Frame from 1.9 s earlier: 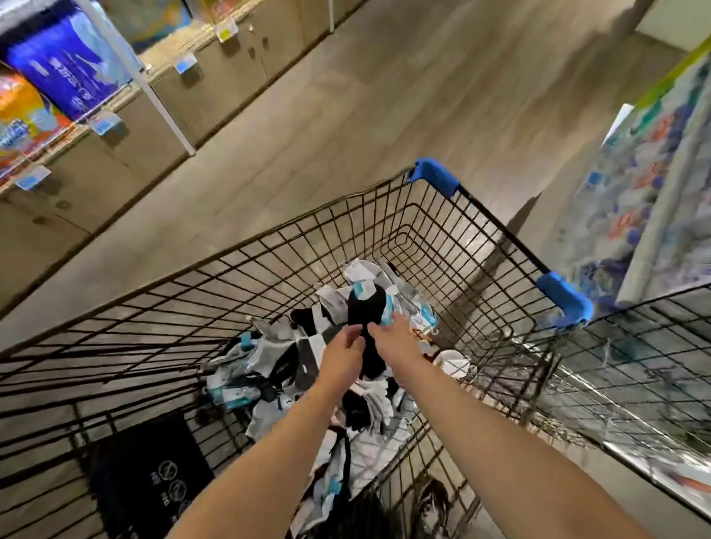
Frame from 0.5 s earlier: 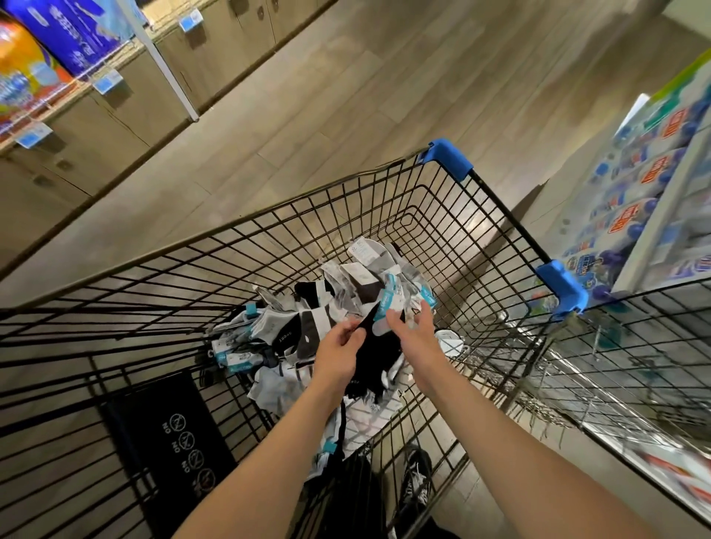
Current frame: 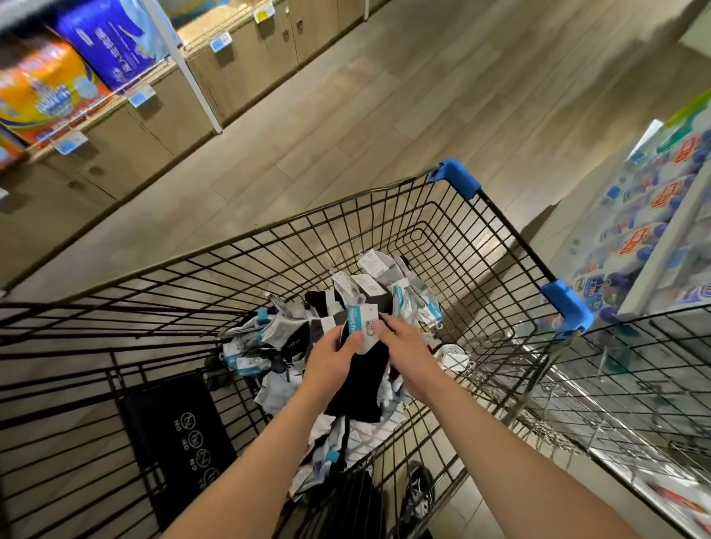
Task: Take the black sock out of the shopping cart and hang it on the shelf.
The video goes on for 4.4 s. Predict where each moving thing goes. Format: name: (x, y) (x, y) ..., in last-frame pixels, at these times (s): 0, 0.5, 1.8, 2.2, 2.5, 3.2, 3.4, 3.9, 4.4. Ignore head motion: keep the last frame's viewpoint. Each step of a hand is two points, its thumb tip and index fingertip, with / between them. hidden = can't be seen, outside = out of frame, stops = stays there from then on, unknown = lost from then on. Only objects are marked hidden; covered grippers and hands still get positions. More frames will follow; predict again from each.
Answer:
long black socks with blue-white label: (361, 365) (361, 326) (349, 335) (347, 321) (345, 318) (348, 315) (350, 315) (352, 312) (370, 330)
black and gray sock pack with blue-white label: (380, 268) (380, 268) (365, 277) (361, 264) (361, 264) (368, 266) (366, 271) (377, 268) (387, 295)
left hand: (360, 331)/(365, 333) (352, 285)/(349, 287) (335, 294)/(327, 290) (335, 277)/(328, 274) (335, 277)/(329, 273) (338, 277)/(334, 270) (341, 276)/(336, 268) (340, 277)/(332, 272) (361, 287)/(354, 275)
right hand: (373, 321)/(366, 316) (392, 283)/(396, 274) (367, 286)/(378, 279) (343, 268)/(357, 258) (362, 263)/(363, 255) (376, 257)/(364, 246) (375, 262)/(359, 251) (390, 263)/(388, 245) (384, 297)/(389, 272)

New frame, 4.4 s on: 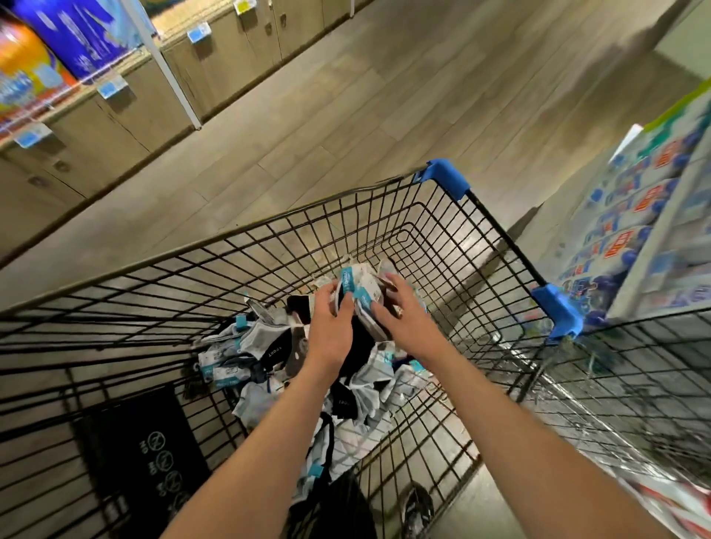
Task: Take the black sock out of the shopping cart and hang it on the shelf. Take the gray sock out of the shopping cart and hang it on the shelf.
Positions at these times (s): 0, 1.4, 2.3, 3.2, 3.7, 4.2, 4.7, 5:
long black socks with blue-white label: (355, 339) outside hidden outside hidden outside outside outside
black and gray sock pack with blue-white label: (374, 302) outside hidden hidden hidden hidden hidden hidden
left hand: (346, 293)/(339, 281) outside unknown
right hand: (371, 304)/(377, 277) outside unknown

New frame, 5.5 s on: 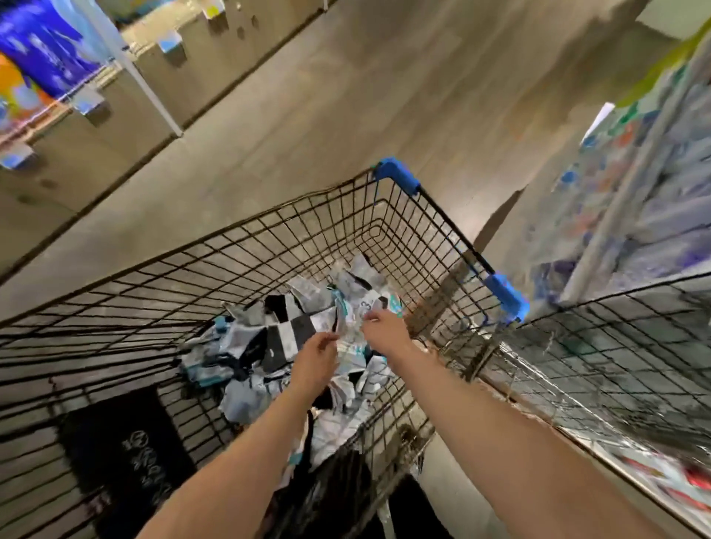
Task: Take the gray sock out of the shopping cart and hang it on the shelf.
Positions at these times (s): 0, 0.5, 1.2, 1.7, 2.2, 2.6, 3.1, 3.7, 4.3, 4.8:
gray socks with blue-white label: (351, 328) (341, 327) (327, 326) (322, 316) (326, 308) (307, 343) (285, 356) (285, 325) (283, 325) (316, 319)
short black socks with blue-white label: (312, 296) (312, 296) (312, 296) (312, 296) (312, 296) (312, 296) (312, 296) (306, 297) (322, 282) (361, 331)
dark gray socks with white band: hidden hidden hidden (355, 284) (347, 292) (362, 316) (362, 316) (362, 316) hidden hidden
left hand: (332, 345)/(337, 342) (329, 342)/(328, 331) (322, 324)/(324, 323) (313, 306)/(312, 305) (318, 304)/(317, 300) (298, 338)/(300, 337) (275, 349)/(277, 345) (275, 315)/(269, 308) (274, 322)/(274, 320) (310, 313)/(315, 311)
right hand: (363, 326)/(358, 323) (342, 328)/(364, 326) (341, 322)/(347, 310) (352, 312)/(351, 307) (351, 313)/(358, 296) (334, 329)/(328, 323) (310, 330)/(309, 318) (297, 314)/(314, 288) (326, 292)/(324, 274) (360, 287)/(356, 285)

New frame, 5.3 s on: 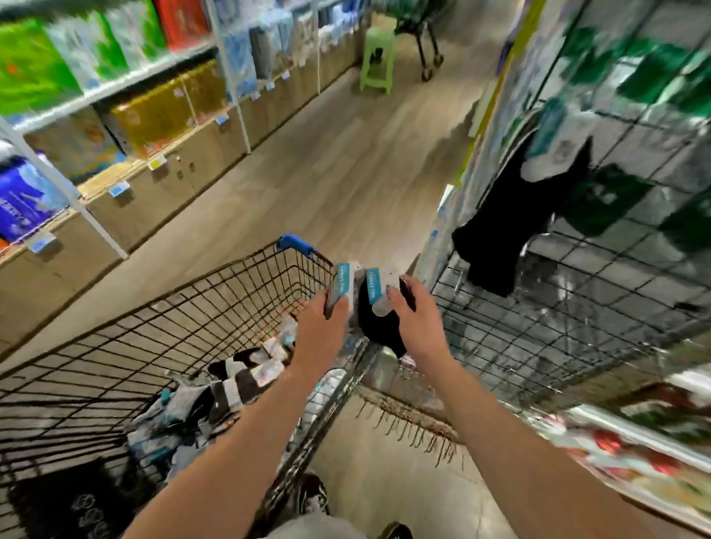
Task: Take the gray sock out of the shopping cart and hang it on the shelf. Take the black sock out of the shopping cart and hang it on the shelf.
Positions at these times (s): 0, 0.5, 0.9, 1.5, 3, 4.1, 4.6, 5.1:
gray socks with blue-white label: (345, 298) (575, 299) (602, 231) (592, 241) (655, 210) (631, 210) hidden hidden
short black socks with blue-white label: (383, 311) (653, 335) (695, 251) (648, 211) (641, 198) (641, 198) hidden hidden
left hand: (343, 298)/(340, 312) (570, 291)/(564, 286) (592, 213)/(579, 200) (583, 218)/(582, 208) (592, 208)/(588, 183) (517, 275)/(521, 266) (298, 377)/(310, 373) (248, 397)/(254, 395)
right hand: (394, 287)/(393, 277) (684, 304)/(686, 289) outside (668, 181)/(669, 171) (683, 203)/(704, 183) (559, 278)/(549, 268) (328, 342)/(323, 342) (265, 375)/(264, 372)

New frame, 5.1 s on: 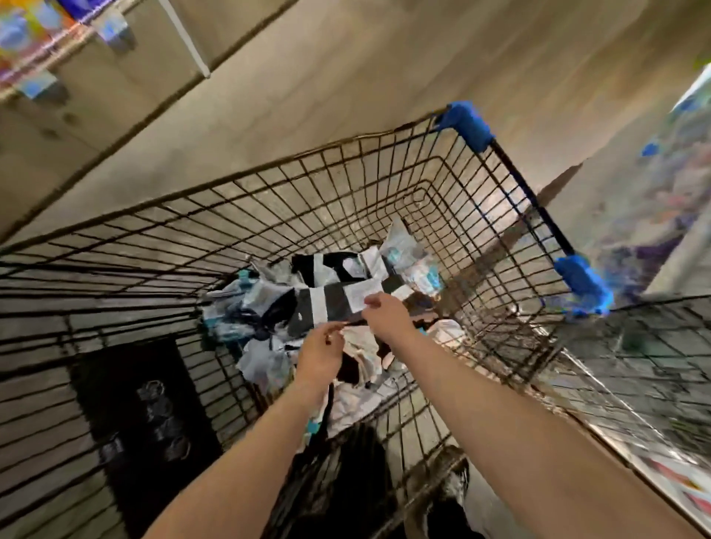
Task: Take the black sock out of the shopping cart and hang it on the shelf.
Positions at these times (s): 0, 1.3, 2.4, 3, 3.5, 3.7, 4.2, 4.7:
black sock pack with white label: (331, 303) (334, 290) (282, 350) (293, 351) (286, 375) (289, 371) (314, 335) (349, 306)
black sock pack with white label: hidden hidden hidden hidden (312, 346) (317, 346) (353, 325) (386, 306)
gray and white sock bundle: hidden hidden (332, 320) (347, 312) (352, 314) (352, 314) hidden hidden
left hand: (341, 333)/(348, 330) (347, 301)/(341, 284) (267, 338)/(265, 335) (278, 341)/(277, 338) (270, 368)/(261, 360) (273, 364)/(266, 357) (300, 333)/(295, 328) (343, 299)/(334, 291)
right hand: (367, 313)/(364, 304) (349, 288)/(342, 277) (344, 333)/(358, 304) (369, 309)/(373, 293) (319, 363)/(321, 333) (333, 343)/(325, 329) (371, 318)/(362, 312) (394, 285)/(391, 279)

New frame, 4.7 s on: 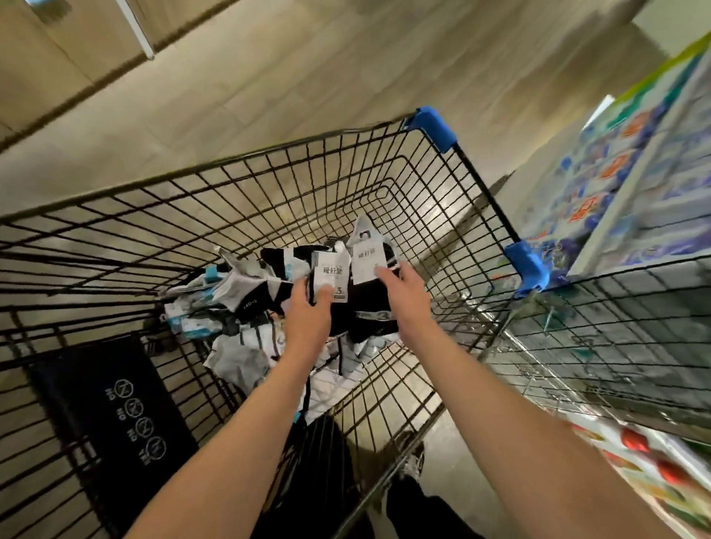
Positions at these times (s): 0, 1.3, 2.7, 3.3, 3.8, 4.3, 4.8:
black sock pack with white label: (331, 291) outside outside outside outside outside outside
black sock pack with white label: (372, 287) outside hidden hidden hidden hidden hidden
left hand: (329, 282)/(317, 276) outside outside outside outside outside outside
right hand: (378, 268)/(374, 264) outside outside unknown

